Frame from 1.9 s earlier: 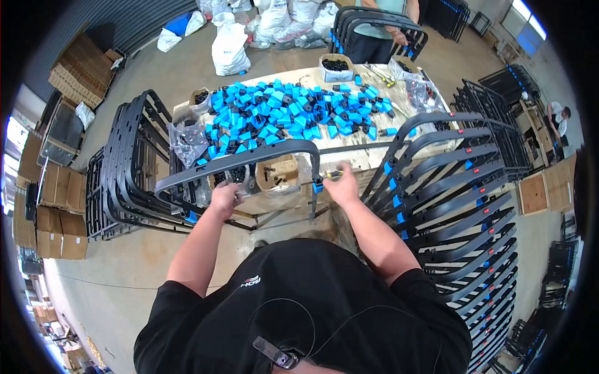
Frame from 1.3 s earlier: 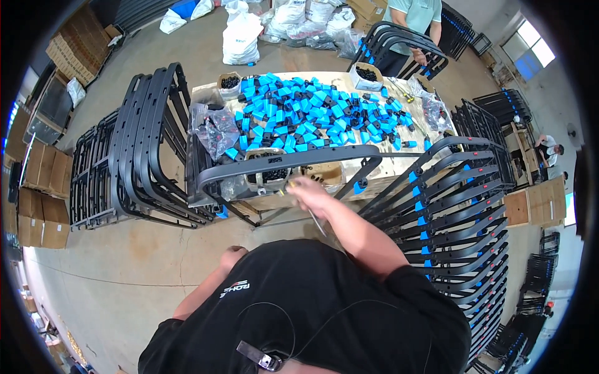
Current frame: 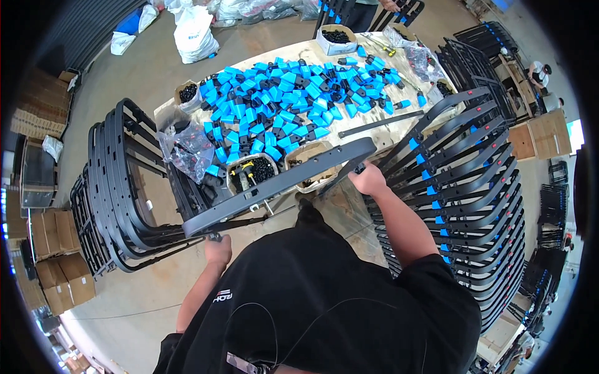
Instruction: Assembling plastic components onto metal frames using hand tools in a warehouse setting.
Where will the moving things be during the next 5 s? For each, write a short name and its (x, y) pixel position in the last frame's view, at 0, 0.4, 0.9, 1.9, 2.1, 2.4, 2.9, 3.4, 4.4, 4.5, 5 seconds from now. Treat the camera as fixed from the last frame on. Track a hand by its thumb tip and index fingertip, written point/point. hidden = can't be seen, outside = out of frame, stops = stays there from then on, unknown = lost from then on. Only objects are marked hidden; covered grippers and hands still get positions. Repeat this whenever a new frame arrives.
black metal frame with blue clips: (281, 182) (281, 189) (279, 190) (281, 179) (283, 179) (282, 183) (277, 185) (280, 180) (268, 188) stops
left hand: (224, 233)/(215, 234) (230, 234)/(228, 240) (231, 238)/(229, 243) (238, 234)/(225, 225) (235, 230)/(224, 221) (234, 229)/(228, 226) (229, 233)/(219, 228) (233, 231)/(222, 225) (180, 151)/(178, 147) (181, 151)/(179, 148) (207, 148)/(200, 140)
right hand: (350, 174)/(359, 168) (362, 176)/(354, 169) (363, 170)/(362, 176) (361, 184)/(369, 185) (362, 184)/(368, 184) (358, 179)/(365, 168) (343, 180)/(346, 165) (387, 154)/(387, 143) (243, 144)/(247, 138) (242, 144)/(245, 137) (244, 140)/(246, 133)

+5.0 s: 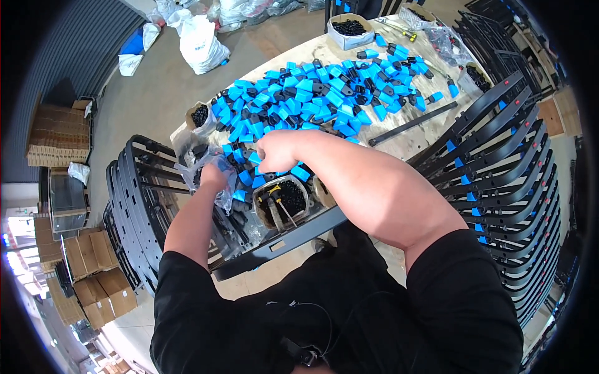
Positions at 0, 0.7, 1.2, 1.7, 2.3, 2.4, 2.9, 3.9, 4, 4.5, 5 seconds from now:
black metal frame with blue clips: (295, 237) (295, 237) (295, 237) (295, 237) (295, 237) (295, 237) (290, 225) (367, 341) (393, 351) outside outside
small red plastic insert: hidden (195, 212) (244, 252) (276, 248) (277, 243) (278, 242) (276, 233) (349, 368) outside outside outside
left hand: (229, 172)/(222, 163) (199, 217)/(201, 207) (248, 255)/(244, 247) (276, 250)/(272, 243) (277, 258)/(266, 237) (274, 259)/(266, 236) (248, 261)/(232, 250) (301, 338)/(294, 338) (338, 361)/(332, 365) outside outside
right hand: (264, 172)/(266, 161) (263, 163)/(267, 152) (264, 161)/(267, 151) (263, 161)/(268, 150) (261, 163)/(266, 150) (261, 163)/(266, 150) (269, 151)/(278, 145) (421, 351)/(422, 343) (442, 348)/(436, 345) outside outside

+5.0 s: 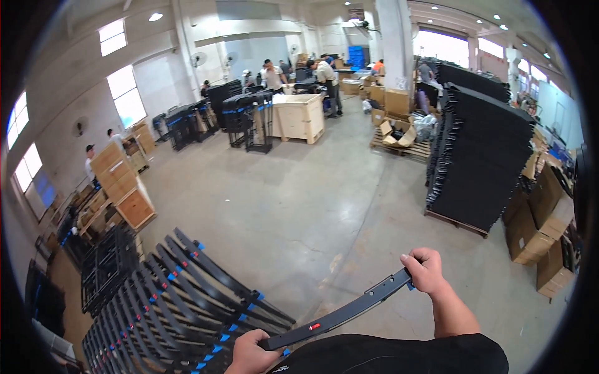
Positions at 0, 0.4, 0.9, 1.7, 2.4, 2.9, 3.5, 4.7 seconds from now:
black metal frame with blue clips: (339, 316) (344, 244) (307, 203) (232, 241) (211, 265) (214, 265) (214, 265) hidden
small red plastic insert: (315, 326) (325, 242) (295, 204) (226, 230) (208, 246) (206, 247) (206, 247) hidden
left hand: (286, 348)/(271, 345) (296, 269)/(288, 268) (278, 235)/(271, 235) (251, 253)/(251, 257) (235, 266)/(229, 272) (245, 272)/(240, 282) (361, 294)/(362, 298) outside
right hand: (403, 259)/(408, 269) (394, 195)/(399, 202) (324, 152)/(328, 158) (198, 210)/(203, 210) (179, 232)/(184, 235) (174, 228)/(177, 231) (259, 231)/(261, 231) outside

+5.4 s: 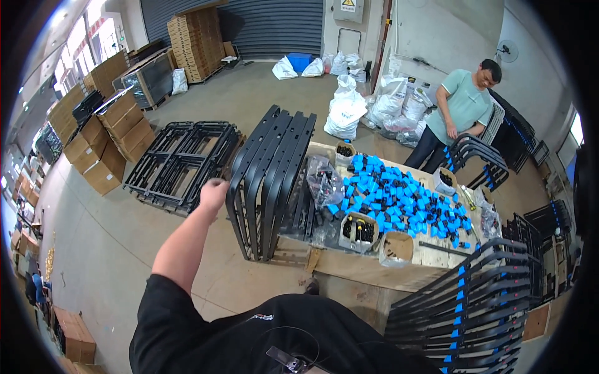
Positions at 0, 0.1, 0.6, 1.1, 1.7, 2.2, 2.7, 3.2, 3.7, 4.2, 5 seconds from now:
plain black metal frame: (253, 140) (256, 138) (257, 130) (213, 130) (161, 235) (174, 288) (204, 280) (252, 300) (344, 280) (370, 258) (386, 236)
left hand: (226, 184)/(225, 186) (235, 161)/(230, 161) (248, 144)/(237, 147) (207, 149)/(199, 154) (170, 284)/(164, 287) (226, 327)/(221, 331) (225, 306)/(213, 301) (179, 318)/(179, 322) (244, 256)/(251, 266) (299, 221)/(300, 235) (328, 206)/(326, 217)
right hand: (358, 334)/(362, 336) (356, 323)/(359, 325) (356, 304)/(357, 307) (387, 323)/(389, 325) (367, 301)/(369, 304) (363, 304)/(364, 305) (270, 296)/(275, 290) (321, 274)/(323, 271) (418, 284)/(424, 279) (426, 270)/(434, 268) (437, 246)/(442, 245)

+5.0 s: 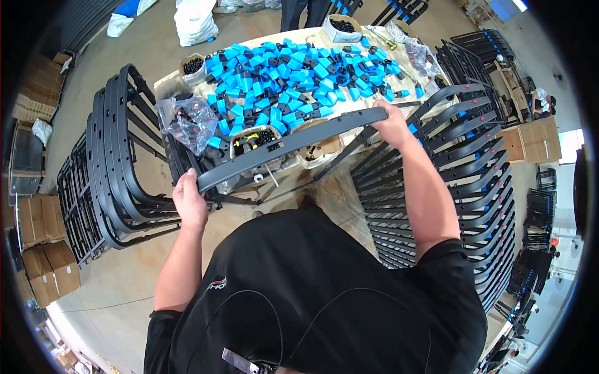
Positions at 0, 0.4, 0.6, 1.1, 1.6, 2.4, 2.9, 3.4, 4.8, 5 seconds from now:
plain black metal frame: (290, 143) (284, 147) (284, 147) (292, 150) (293, 150) (303, 139) stops
small black bolts: hidden hidden hidden hidden hidden (352, 158) hidden hidden (360, 160) (367, 162)
left hand: (189, 170)/(198, 184) (179, 178)/(181, 180) (232, 139)/(224, 142) (244, 138)/(230, 145) (246, 136)/(234, 146) (265, 179)/(268, 175) (313, 138)/(307, 137) (309, 138)/(304, 138) (359, 157)/(352, 150) (332, 149)/(322, 142)
right hand: (367, 122)/(373, 118) (377, 137)/(388, 130) (341, 169)/(342, 163) (308, 150)/(308, 148) (300, 150)/(300, 148) (347, 148)/(344, 152) (369, 164)/(366, 167) (385, 181)/(383, 184) (356, 148)/(352, 158) (363, 153)/(364, 162)

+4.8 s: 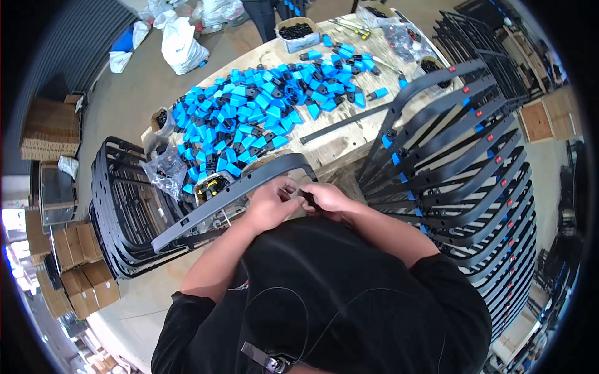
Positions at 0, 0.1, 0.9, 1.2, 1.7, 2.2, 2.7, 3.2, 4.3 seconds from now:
blue and black plastic clip: hidden hidden hidden (224, 147) (217, 174) (211, 201) (258, 228) (292, 230) (319, 196)
small black bolts: (307, 197) (316, 198) hidden hidden hidden hidden (287, 240) (302, 224) hidden
left hand: (297, 200)/(293, 190) (275, 190)/(268, 182) (237, 160)/(222, 149) (231, 153)/(213, 145) (194, 186)/(200, 184) (217, 189)/(213, 186) (260, 231)/(251, 225) (305, 244)/(299, 229) (333, 202)/(323, 199)
right hand: (301, 186)/(298, 197) (310, 189)/(311, 199) (344, 210)/(345, 217) (339, 211)/(342, 217) (332, 205)/(335, 211) (323, 222)/(326, 227) (279, 222)/(280, 240) (294, 231)/(297, 225) (328, 177)/(325, 178)

